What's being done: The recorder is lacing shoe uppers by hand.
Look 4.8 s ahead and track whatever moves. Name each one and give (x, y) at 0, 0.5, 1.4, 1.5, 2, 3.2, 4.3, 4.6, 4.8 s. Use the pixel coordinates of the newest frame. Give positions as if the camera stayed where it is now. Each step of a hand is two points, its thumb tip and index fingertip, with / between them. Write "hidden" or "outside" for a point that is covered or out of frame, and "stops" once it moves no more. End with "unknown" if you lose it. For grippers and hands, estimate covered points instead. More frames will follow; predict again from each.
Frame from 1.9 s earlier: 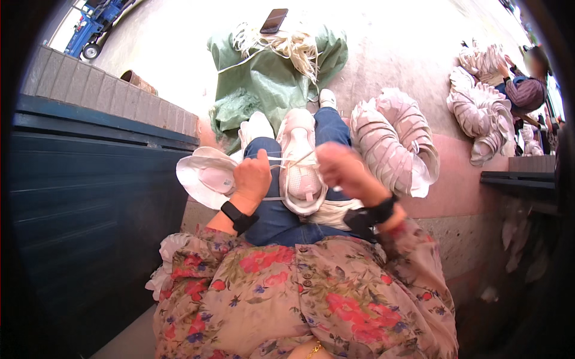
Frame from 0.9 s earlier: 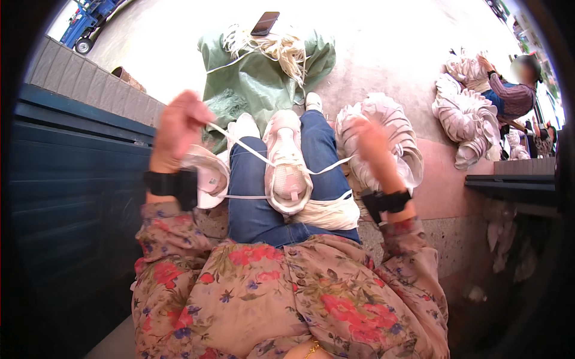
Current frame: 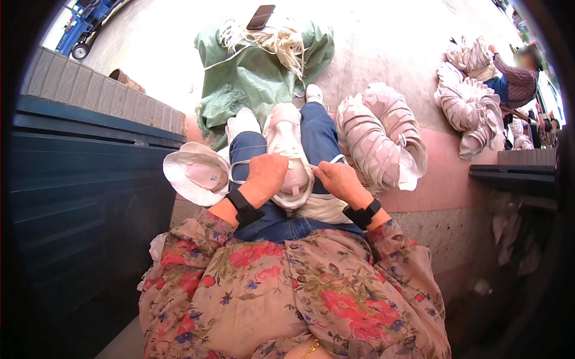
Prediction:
left hand: (283, 166)/(279, 167) (278, 165)/(276, 165) (292, 164)/(291, 167) (293, 164)/(292, 168) (291, 166)/(288, 157) (287, 156)/(283, 157) (291, 188)/(291, 183) (284, 178)/(290, 168) (268, 147)/(272, 131)
right hand: (316, 171)/(325, 174) (303, 166)/(302, 155) (305, 166)/(300, 149) (302, 162)/(299, 148) (300, 158)/(301, 146) (318, 141)/(312, 147) (295, 164)/(293, 160) (290, 162)/(291, 154) (293, 161)/(292, 152)

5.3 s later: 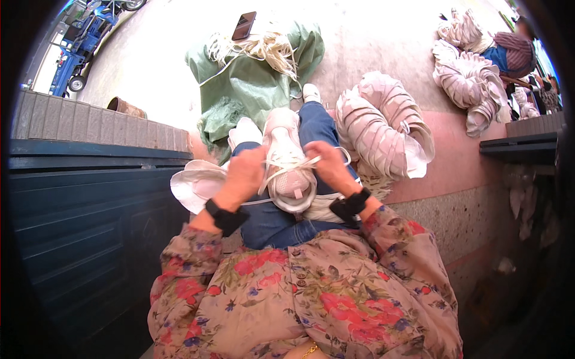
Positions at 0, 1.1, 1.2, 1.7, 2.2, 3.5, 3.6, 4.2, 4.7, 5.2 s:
left hand: (259, 164)/(266, 149) (267, 178)/(267, 161) (267, 176)/(268, 162) (273, 167)/(264, 173) (267, 178)/(262, 182) (197, 156)/(201, 156) (253, 173)/(256, 178) (265, 176)/(264, 175) (274, 175)/(270, 176) (273, 181)/(269, 178)
right hand: (310, 154)/(308, 149) (302, 169)/(293, 162) (303, 168)/(297, 164) (300, 157)/(298, 150) (311, 172)/(315, 165) (319, 172)/(319, 171) (316, 168)/(317, 168) (316, 163)/(313, 164) (310, 169)/(317, 168) (314, 171)/(314, 166)

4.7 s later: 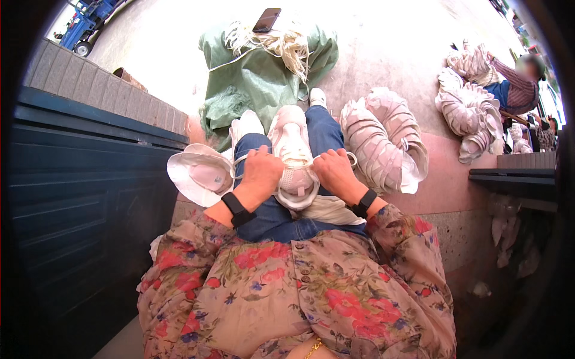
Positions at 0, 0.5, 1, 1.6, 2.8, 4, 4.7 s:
flat white shoelace: (296, 162) (294, 161) (294, 161) (291, 162) (289, 163) (335, 146) (292, 164)
left hand: (279, 170)/(274, 170) (276, 176)/(272, 172) (272, 162)/(282, 153) (272, 162)/(270, 161) (265, 156)/(267, 147) (316, 159)/(319, 163) (257, 172)/(261, 167)
right hand: (314, 169)/(320, 169) (318, 172)/(318, 167) (313, 167)/(308, 165) (309, 162)/(306, 166) (301, 195)/(303, 192) (400, 88)/(383, 83) (320, 175)/(318, 175)

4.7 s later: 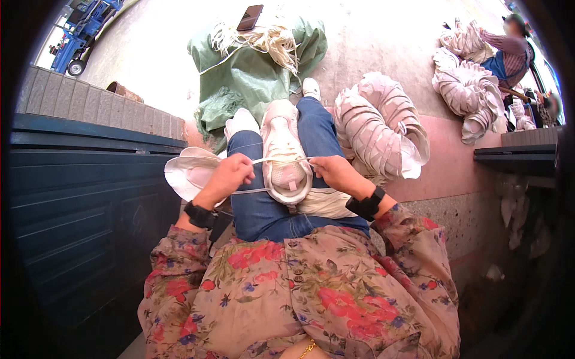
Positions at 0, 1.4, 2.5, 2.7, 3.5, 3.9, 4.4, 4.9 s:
pale pink shoe upper: (285, 153) (287, 152) (289, 153) (290, 151) (307, 125) (307, 125) (307, 125) hidden
pale pink shoe upper: (192, 173) (192, 173) (192, 173) (192, 173) (147, 178) (210, 155) (268, 170) (295, 158)
pale pink shoe upper: hidden hidden hidden hidden hidden (176, 178) (172, 175) (181, 211)
left hand: (249, 169)/(254, 164) (268, 176)/(263, 177) (280, 138)/(279, 137) (260, 125)/(258, 120) (151, 151)/(144, 136) (198, 161)/(201, 158) (206, 177)/(203, 166) (285, 205)/(288, 190)
right hand: (314, 166)/(312, 167) (308, 172)/(312, 169) (287, 134)/(289, 132) (291, 121)/(293, 113) (237, 198)/(237, 170) (219, 175)/(219, 169) (302, 165)/(284, 157) (330, 150)/(319, 151)

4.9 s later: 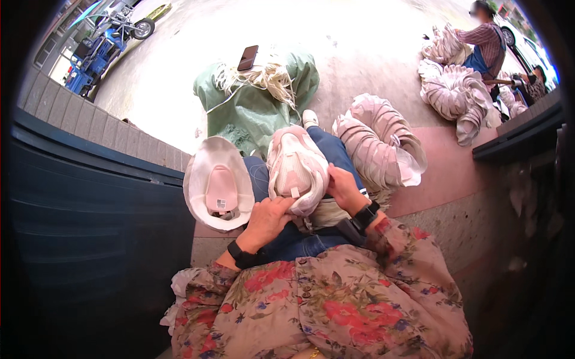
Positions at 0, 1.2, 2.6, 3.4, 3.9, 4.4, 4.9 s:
pale pink shoe upper: (297, 171) (284, 166) (289, 175) (297, 168) (294, 164) (293, 172) (293, 172)
flat white shoelace: hidden hidden hidden (343, 208) (332, 194) (325, 171) (285, 163)
left hand: (293, 217)/(294, 202) (282, 209)/(300, 193) (282, 198)/(272, 200) (294, 190)/(288, 193) (332, 203)/(329, 198) (269, 193)/(270, 192) (288, 163)/(287, 164)
right hand: (329, 165)/(319, 168) (301, 181)/(307, 164) (314, 192)/(315, 187) (351, 208)/(346, 206) (340, 198)/(337, 197) (346, 174)/(341, 168) (288, 166)/(286, 175)

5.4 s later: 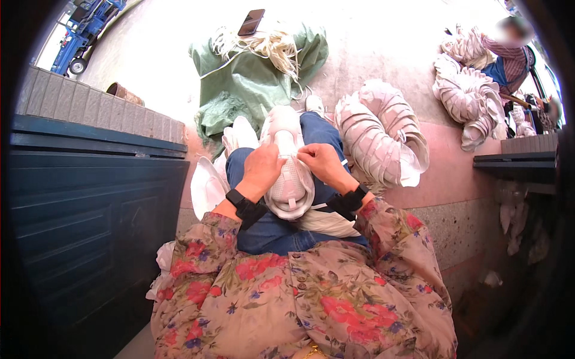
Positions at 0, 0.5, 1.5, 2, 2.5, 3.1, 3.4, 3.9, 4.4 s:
flat white shoelace: (289, 157) (286, 156) (286, 146) (289, 157) (282, 165) (307, 153) (298, 155) (293, 153) (296, 158)
left hand: (284, 161)/(276, 154) (285, 159)/(276, 154) (280, 154)/(279, 151) (99, 198)/(103, 193) (98, 182)/(96, 178) (292, 154)/(294, 158) (289, 154)/(292, 156) (288, 154)/(289, 154) (288, 162)/(289, 159)
right hand: (301, 156)/(301, 156) (297, 157)/(298, 157) (292, 150)/(290, 143) (429, 157)/(425, 153) (515, 143)/(511, 132) (311, 166)/(308, 165) (304, 155)/(303, 156) (297, 154)/(299, 155) (300, 164)/(305, 160)

